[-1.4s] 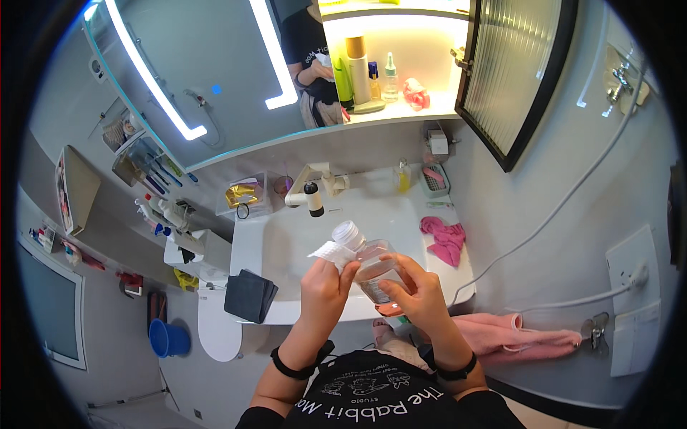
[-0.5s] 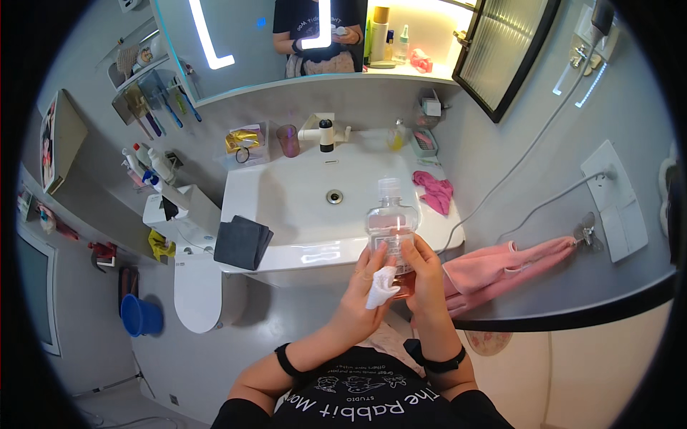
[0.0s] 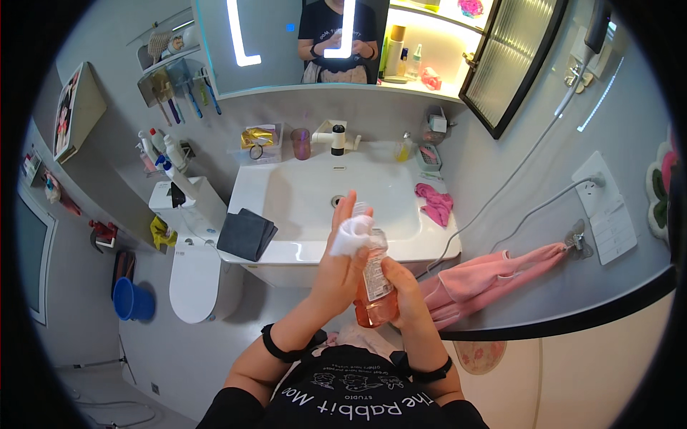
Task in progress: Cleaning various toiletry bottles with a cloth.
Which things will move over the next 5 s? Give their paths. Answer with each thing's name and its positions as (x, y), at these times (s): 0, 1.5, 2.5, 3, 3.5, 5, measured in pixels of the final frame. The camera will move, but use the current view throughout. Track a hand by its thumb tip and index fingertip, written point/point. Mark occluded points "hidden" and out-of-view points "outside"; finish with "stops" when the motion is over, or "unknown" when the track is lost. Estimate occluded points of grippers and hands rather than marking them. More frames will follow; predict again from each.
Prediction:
clear Listerine mouthwash bottle: (372, 271) (411, 191) (366, 171) (368, 161) (378, 140) (392, 103)
white cleaning cloth: (351, 235) (387, 219) (329, 150) (340, 159) (357, 163) (388, 147)
left hand: (363, 244)/(353, 205) (371, 193)/(390, 185) (317, 148)/(340, 140) (350, 167)/(342, 139) (367, 169)/(358, 144) (390, 149)/(383, 122)
right hand: (388, 258)/(368, 257) (407, 201)/(406, 180) (358, 186)/(365, 172) (358, 172)/(362, 164) (379, 144)/(383, 140) (398, 108)/(398, 108)

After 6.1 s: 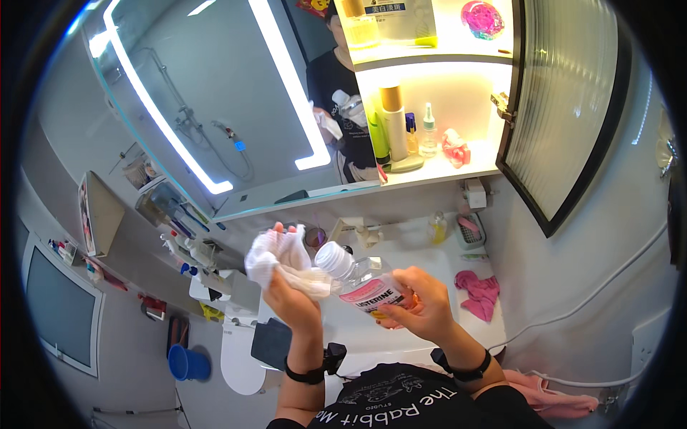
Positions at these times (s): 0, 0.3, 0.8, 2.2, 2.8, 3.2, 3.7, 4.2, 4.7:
clear Listerine mouthwash bottle: (372, 290) (378, 299) (380, 290) (399, 261) (404, 272) (459, 281) (459, 296) (411, 305) (377, 314)
white cleaning cloth: (282, 261) (348, 261) (347, 260) (366, 261) (377, 272) (409, 315) (430, 318) (436, 303) (317, 234)
left hand: (268, 262)/(271, 233) (350, 263)/(352, 240) (337, 259)/(336, 241) (367, 285)/(382, 269) (370, 300)/(392, 276) (399, 324)/(419, 309) (434, 348)/(437, 308) (410, 306)/(423, 275) (290, 247)/(315, 221)
right hand: (379, 305)/(390, 275) (385, 308)/(388, 281) (385, 301)/(396, 278) (403, 268)/(412, 245) (384, 316)/(415, 248) (467, 305)/(459, 258) (477, 319)/(444, 279) (432, 315)/(407, 293) (397, 338)/(373, 300)

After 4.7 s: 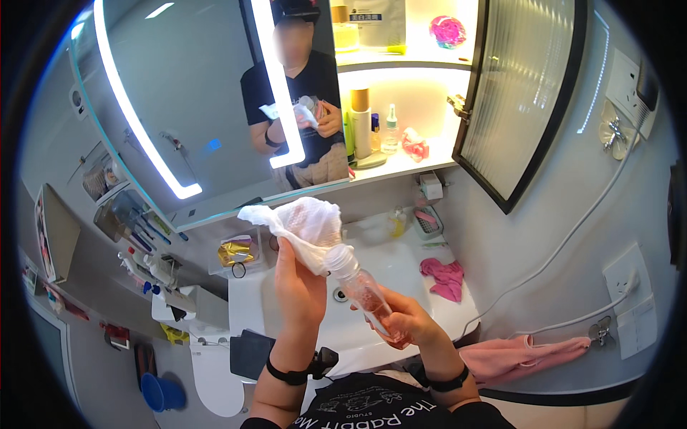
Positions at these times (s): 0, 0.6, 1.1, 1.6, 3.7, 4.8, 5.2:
clear Listerine mouthwash bottle: (369, 298) (374, 293) (372, 304) (365, 299) (369, 288) (400, 273) (400, 270)
white cleaning cloth: (304, 226) (354, 263) (345, 273) (340, 264) (387, 307) (394, 296) (377, 283)
left hand: (279, 241)/(298, 215) (342, 255)/(348, 237) (335, 268)/(339, 247) (340, 265)/(341, 252) (383, 327)/(394, 302) (386, 326)/(391, 302) (376, 317)/(372, 285)
right hand: (397, 314)/(360, 288) (370, 317)/(379, 266) (368, 324)/(376, 280) (361, 321)/(378, 273) (383, 302)/(391, 258) (427, 271)/(417, 251) (418, 275)/(414, 253)

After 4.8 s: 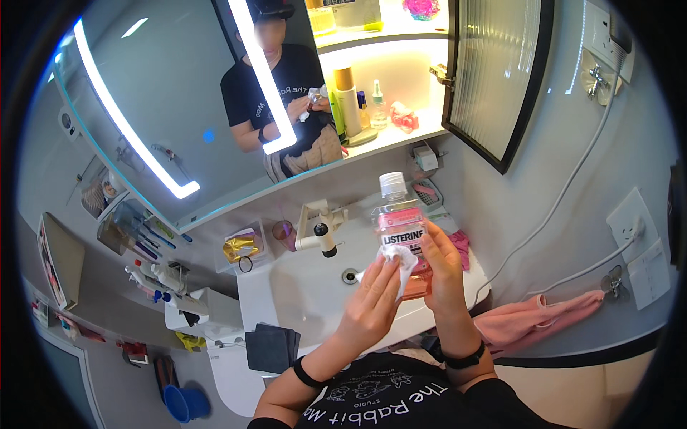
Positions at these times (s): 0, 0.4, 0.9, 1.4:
clear Listerine mouthwash bottle: (403, 240) (403, 238) (423, 231) (382, 253)
white cleaning cloth: (399, 265) (381, 252) (390, 269) (373, 294)
left hand: (396, 296)/(398, 270) (384, 287)/(376, 254) (392, 296)/(388, 266) (358, 268)/(378, 256)
right hand: (429, 235)/(417, 217) (421, 240)/(414, 220) (445, 229)/(430, 214) (362, 275)/(386, 234)

